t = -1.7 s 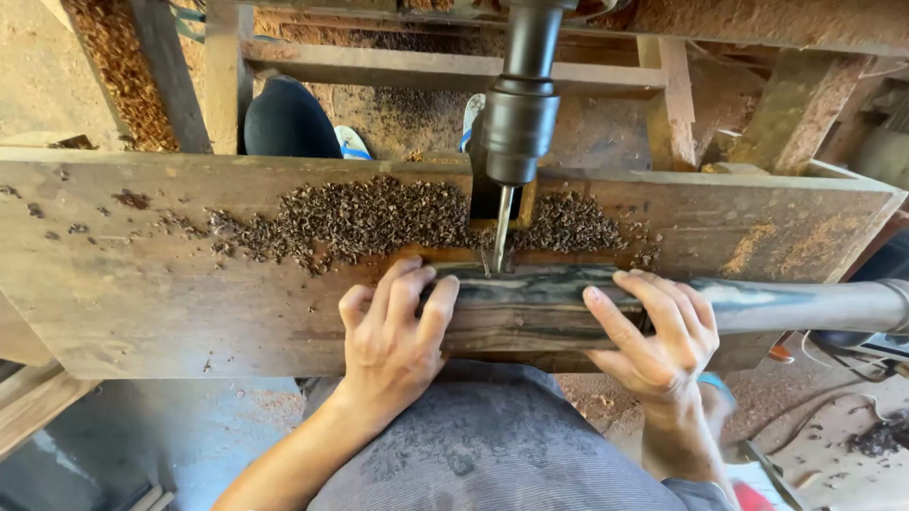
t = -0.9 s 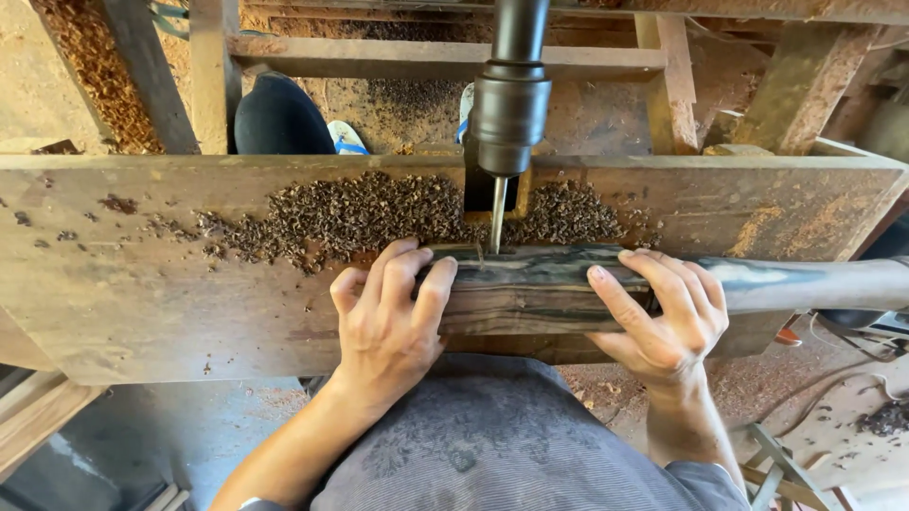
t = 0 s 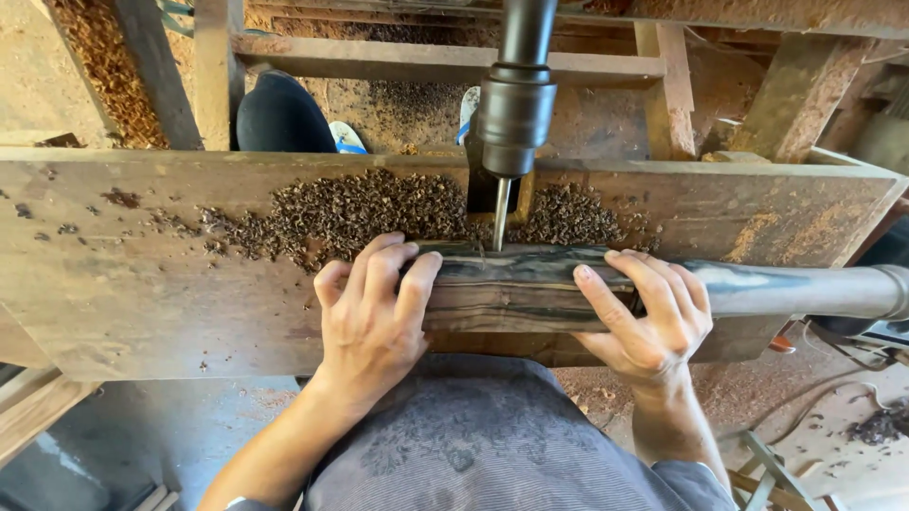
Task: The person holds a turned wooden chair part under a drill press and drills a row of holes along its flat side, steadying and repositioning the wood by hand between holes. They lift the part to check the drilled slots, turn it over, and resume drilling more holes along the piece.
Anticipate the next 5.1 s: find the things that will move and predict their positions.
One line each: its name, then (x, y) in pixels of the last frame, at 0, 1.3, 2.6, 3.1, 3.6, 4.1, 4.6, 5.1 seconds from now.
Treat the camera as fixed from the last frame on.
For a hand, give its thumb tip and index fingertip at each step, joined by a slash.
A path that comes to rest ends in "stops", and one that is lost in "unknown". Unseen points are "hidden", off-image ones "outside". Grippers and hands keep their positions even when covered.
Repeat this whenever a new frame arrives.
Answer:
turned wooden chair leg: (632, 288) (637, 310) (672, 300) (670, 299) (672, 298) (672, 297) (674, 298) (682, 301)
left hand: (412, 295)/(433, 254) (438, 332)/(447, 284) (445, 316)/(462, 285) stops
right hand: (575, 310)/(581, 271) (590, 339)/(588, 290) (525, 335)/(537, 297) stops

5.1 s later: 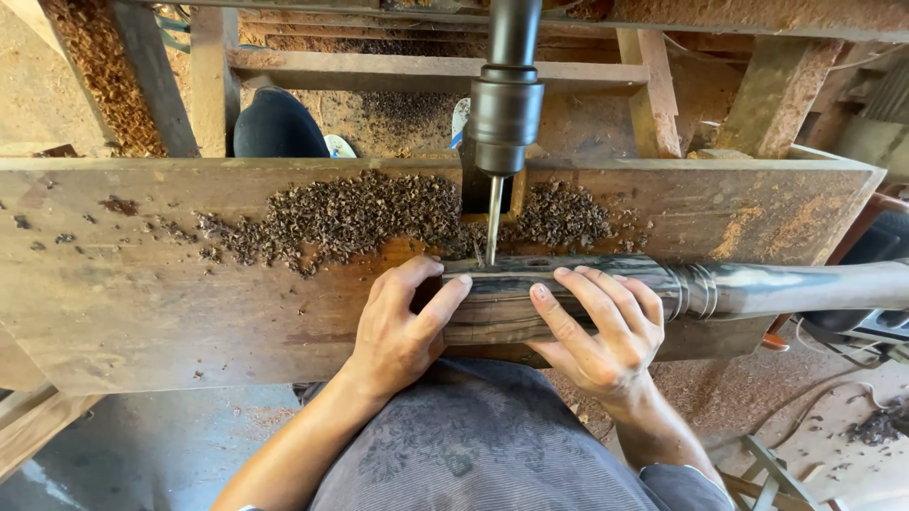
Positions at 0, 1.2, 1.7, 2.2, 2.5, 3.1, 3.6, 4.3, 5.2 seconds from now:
left hand: (442, 312)/(463, 281) (443, 302)/(466, 266) (447, 319)/(461, 277) (437, 329)/(449, 294) (437, 326)/(450, 288) (436, 319)/(450, 285) (439, 321)/(450, 284) (436, 321)/(452, 280) (432, 313)/(451, 270)

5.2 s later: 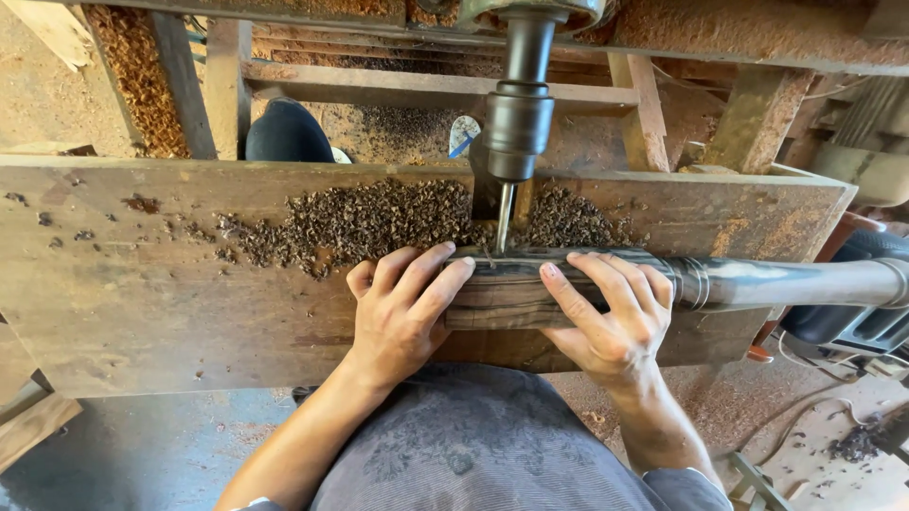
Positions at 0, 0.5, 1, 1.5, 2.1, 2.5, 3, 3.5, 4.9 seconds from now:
turned wooden chair leg: (682, 284) (670, 303) (660, 317) (668, 299) (669, 295) (669, 295) (670, 298) (677, 290) (677, 291)
left hand: (444, 306)/(467, 261) (453, 337)/(463, 298) (446, 355)/(463, 300) (437, 326)/(465, 291) (434, 326)/(464, 285) (434, 323)/(464, 284) (442, 325)/(464, 281) (440, 323)/(463, 271) (445, 320)/(469, 271)
right hand: (541, 318)/(547, 267) (533, 340)/(535, 303) (536, 355)/(531, 313) (540, 337)/(537, 296) (537, 332)/(538, 290) (529, 334)/(537, 290) (536, 332)/(538, 287) (539, 326)/(539, 279) (545, 328)/(547, 281)

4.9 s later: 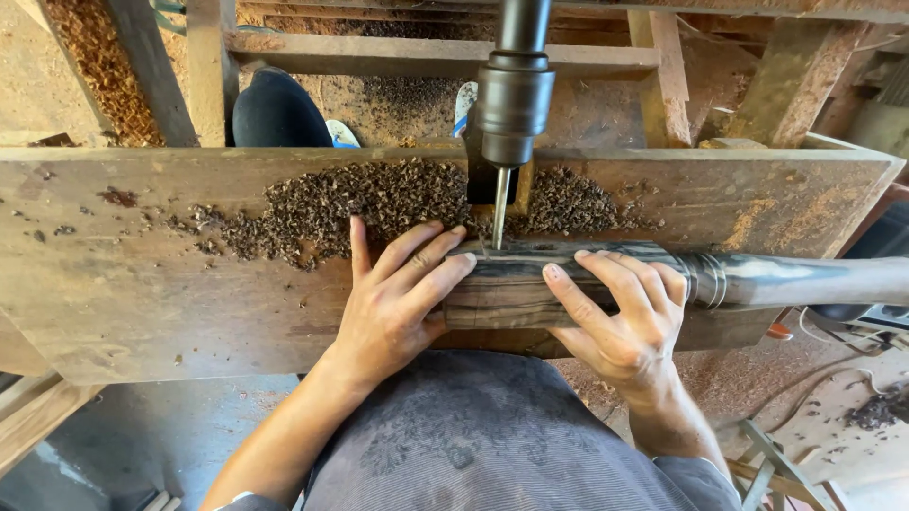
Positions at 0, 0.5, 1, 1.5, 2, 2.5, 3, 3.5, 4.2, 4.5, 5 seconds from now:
turned wooden chair leg: (693, 281) (691, 274) (694, 277) (678, 324) (664, 390) (656, 405) (658, 406) (698, 378) (696, 402) (745, 411) (684, 429)
left hand: (443, 308)/(467, 258) (448, 311)/(463, 260) (439, 304)/(463, 254) (438, 333)/(463, 301) (449, 382)/(458, 366) (449, 386)/(457, 370) (448, 386)/(457, 375) (473, 400)/(462, 348) (484, 447)/(467, 385) (547, 431)/(552, 393) (669, 480)/(777, 441)
right hand: (548, 318)/(550, 269) (546, 314)/(547, 270) (547, 317)/(547, 265) (539, 342)/(544, 312) (506, 407)/(551, 392) (474, 433)/(498, 376) (476, 428)/(485, 388) (578, 350)/(586, 349) (610, 388)/(614, 366) (728, 435)/(759, 394) (757, 446)/(744, 394)

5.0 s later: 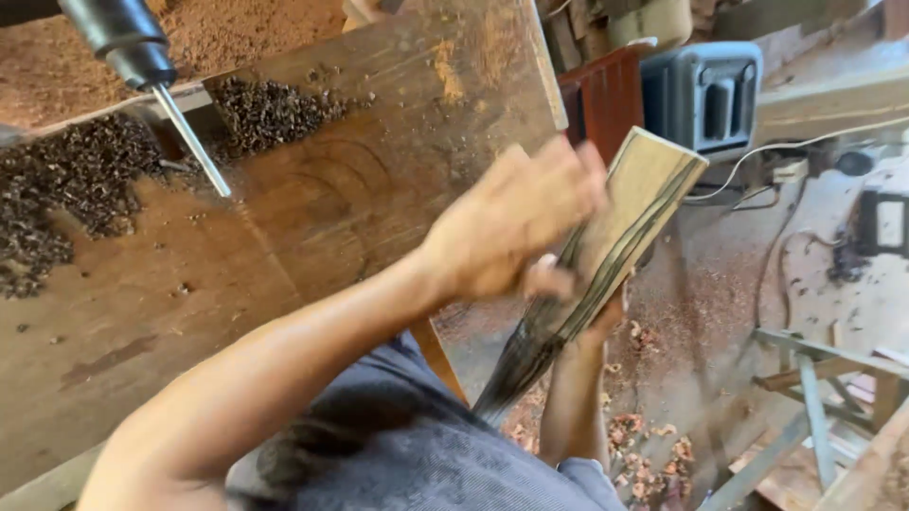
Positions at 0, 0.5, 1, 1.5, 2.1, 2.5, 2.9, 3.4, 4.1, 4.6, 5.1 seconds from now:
turned wooden chair leg: (575, 291) (617, 265) (574, 257) (497, 260) (410, 160) (383, 132) (386, 130) (383, 127) (379, 128) (373, 122) (372, 119)
left hand: (550, 329)/(611, 235) (533, 354)/(543, 269) (135, 377)/outside (308, 385)/(261, 325) (237, 296)/(209, 255) (221, 278)/(192, 243) (222, 281)/(194, 244) (217, 277)/(191, 240) (215, 273)/(186, 235) (211, 273)/(178, 230) (207, 268)/(175, 222)
right hand: (639, 266)/(598, 227) (610, 302)/(634, 254) (556, 291)/(604, 216) (433, 323)/(398, 289) (355, 252)/(321, 212) (338, 237)/(305, 199) (337, 236)/(303, 197) (326, 236)/(300, 193) (335, 235)/(301, 192) (322, 228)/(295, 185) (317, 228)/(294, 180)

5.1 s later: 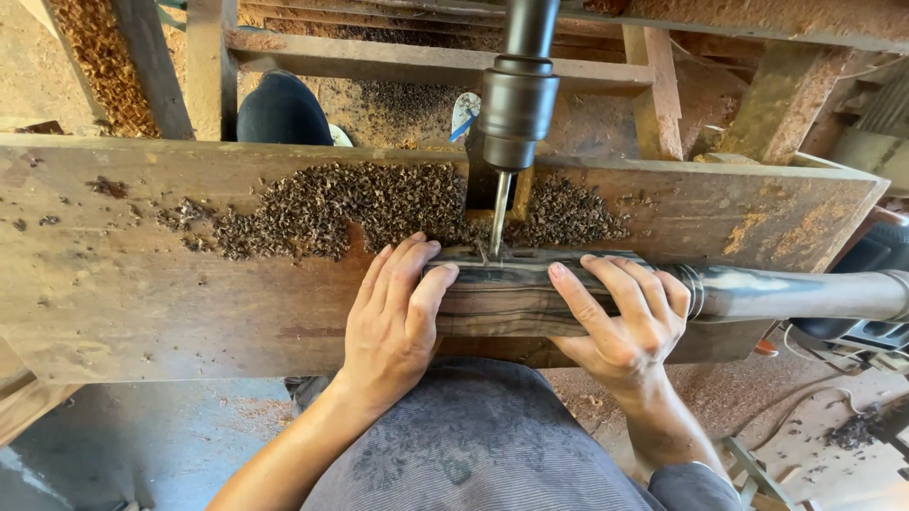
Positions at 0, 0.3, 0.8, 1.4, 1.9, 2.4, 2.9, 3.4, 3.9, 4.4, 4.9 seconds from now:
turned wooden chair leg: (692, 292) (693, 291) (698, 291) (675, 318) (673, 318) (679, 305) (683, 296) (678, 299) (680, 291) (685, 275) (681, 294)
left hand: (431, 294)/(445, 263) (429, 292)/(444, 259) (431, 289)/(446, 256) (432, 344)/(446, 299) (457, 363)/(454, 285) (432, 312)/(441, 283) (433, 303)/(445, 270) (428, 313)/(438, 282) (428, 302)/(436, 268) (426, 286)/(436, 249) (429, 305)/(440, 271)
right hand: (540, 307)/(557, 267) (537, 305)/(557, 264) (550, 306)/(559, 261) (546, 339)/(545, 300) (543, 343)/(541, 303) (545, 335)/(549, 289) (553, 327)/(553, 279) (549, 329)/(547, 288) (549, 323)/(548, 277) (550, 304)/(551, 262) (552, 330)/(550, 280)

